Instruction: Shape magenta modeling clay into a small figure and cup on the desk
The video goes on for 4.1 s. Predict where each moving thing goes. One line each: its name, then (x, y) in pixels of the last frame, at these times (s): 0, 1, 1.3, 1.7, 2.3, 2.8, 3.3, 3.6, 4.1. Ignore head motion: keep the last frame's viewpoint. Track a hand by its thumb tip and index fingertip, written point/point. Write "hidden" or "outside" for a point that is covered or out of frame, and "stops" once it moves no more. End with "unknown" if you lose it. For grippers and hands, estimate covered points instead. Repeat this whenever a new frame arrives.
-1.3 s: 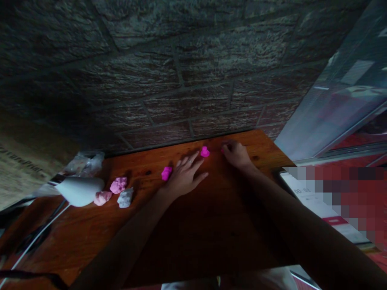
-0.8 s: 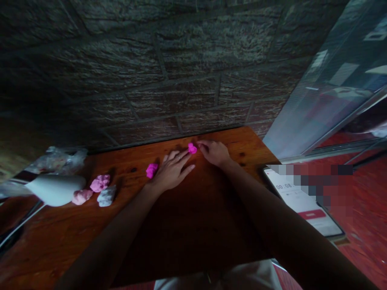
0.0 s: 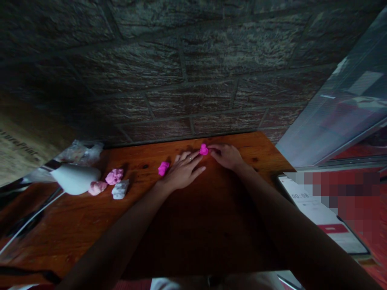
small magenta clay piece: hidden hidden hidden hidden hidden hidden (196, 159) (187, 173) (194, 167)
left hand: (205, 169)/(205, 156) (205, 165)/(201, 151) (205, 166)/(202, 153) (203, 166)/(202, 152) (203, 165)/(202, 152) (203, 165)/(200, 152) (192, 168)/(195, 157) (191, 178)/(194, 167) (193, 174)/(195, 167)
right hand: (211, 150)/(207, 148) (210, 151)/(207, 148) (209, 152)/(207, 150) (209, 153)/(206, 150) (208, 153)/(206, 151) (207, 153)/(207, 150) (197, 161)/(193, 159) (185, 173)/(187, 168) (191, 166)/(192, 164)

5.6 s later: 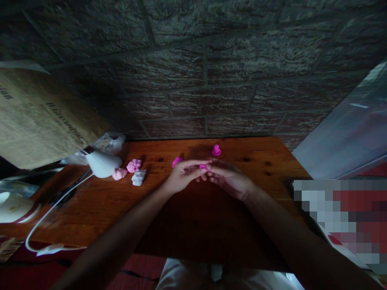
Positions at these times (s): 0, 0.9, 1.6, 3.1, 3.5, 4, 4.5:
left hand: (207, 172)/(210, 163) (203, 165)/(208, 165) (203, 162)/(205, 168) (207, 168)/(209, 168) (204, 164)/(204, 171) (207, 171)/(208, 171) (203, 169)/(205, 174)
right hand: (204, 166)/(205, 163) (201, 168)/(201, 164) (201, 166)/(201, 158) (201, 169)/(202, 160) (201, 167)/(201, 160) (205, 166)/(204, 163) (203, 171)/(200, 170)

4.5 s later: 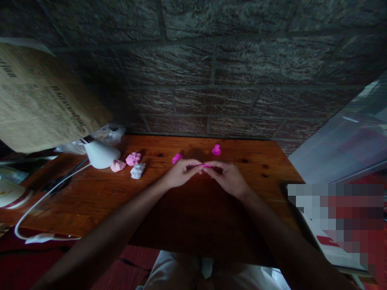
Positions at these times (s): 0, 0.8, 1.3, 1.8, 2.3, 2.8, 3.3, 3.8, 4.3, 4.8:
small magenta clay piece: (204, 166) (203, 165) (202, 165) (200, 166) (201, 166) (200, 167) (201, 168) (222, 153) (204, 165) (202, 170)
left hand: (204, 167)/(204, 172) (202, 167)/(203, 171) (203, 168)/(207, 164) (204, 169)/(206, 168) (204, 168)/(206, 166) (203, 167)/(206, 169) (205, 170)/(206, 172) (200, 166)/(202, 166) (182, 156)/(184, 159) (182, 158)/(184, 156)
right hand: (203, 169)/(200, 168) (205, 167)/(200, 169) (206, 167)/(202, 165) (205, 166)/(205, 170) (207, 167)/(203, 167) (206, 168)/(201, 166) (206, 168)/(203, 170) (221, 152)/(219, 151) (205, 165)/(202, 166) (200, 173)/(197, 173)

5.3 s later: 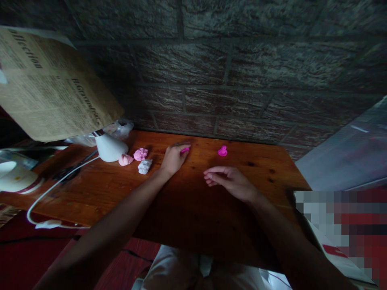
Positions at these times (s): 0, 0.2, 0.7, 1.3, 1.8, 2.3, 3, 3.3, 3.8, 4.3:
small magenta clay piece: (206, 172) (206, 172) (207, 169) (210, 165) (213, 162) (214, 168) (212, 164) (211, 164) (202, 158) (203, 161)
left hand: (188, 152)/(194, 149) (191, 154)/(195, 150) (207, 160)/(210, 155) (210, 163)/(212, 161) (211, 163)/(213, 159) (215, 171)/(216, 169) (215, 169)/(212, 168) (215, 170)/(215, 166) (211, 162)/(202, 166) (214, 165)/(204, 168)
right hand: (207, 176)/(203, 175) (207, 176)/(203, 173) (206, 171)/(204, 175) (206, 175)/(206, 174) (211, 166)/(210, 164) (209, 171)/(213, 164) (210, 171)/(212, 160) (210, 170)/(213, 160) (210, 168)/(213, 159) (215, 162)/(214, 159)

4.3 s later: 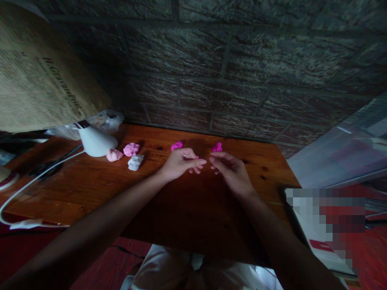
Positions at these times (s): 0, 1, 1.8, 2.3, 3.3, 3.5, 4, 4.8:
small magenta clay piece: (197, 157) (205, 161) (206, 162) (201, 152) (189, 136) (173, 126) (194, 150) (195, 161)
left hand: (208, 162)/(197, 164) (206, 163)/(206, 166) (205, 164)/(207, 165) (201, 156)/(202, 161) (191, 141)/(192, 140) (176, 129)/(176, 127) (197, 153)/(194, 153) (197, 163)/(199, 163)
right hand: (209, 159)/(208, 156) (205, 163)/(203, 161) (206, 163)/(204, 162) (221, 151)/(218, 153) (211, 158)/(209, 154) (207, 159)/(206, 159) (208, 159)/(207, 158) (206, 161)/(205, 163)

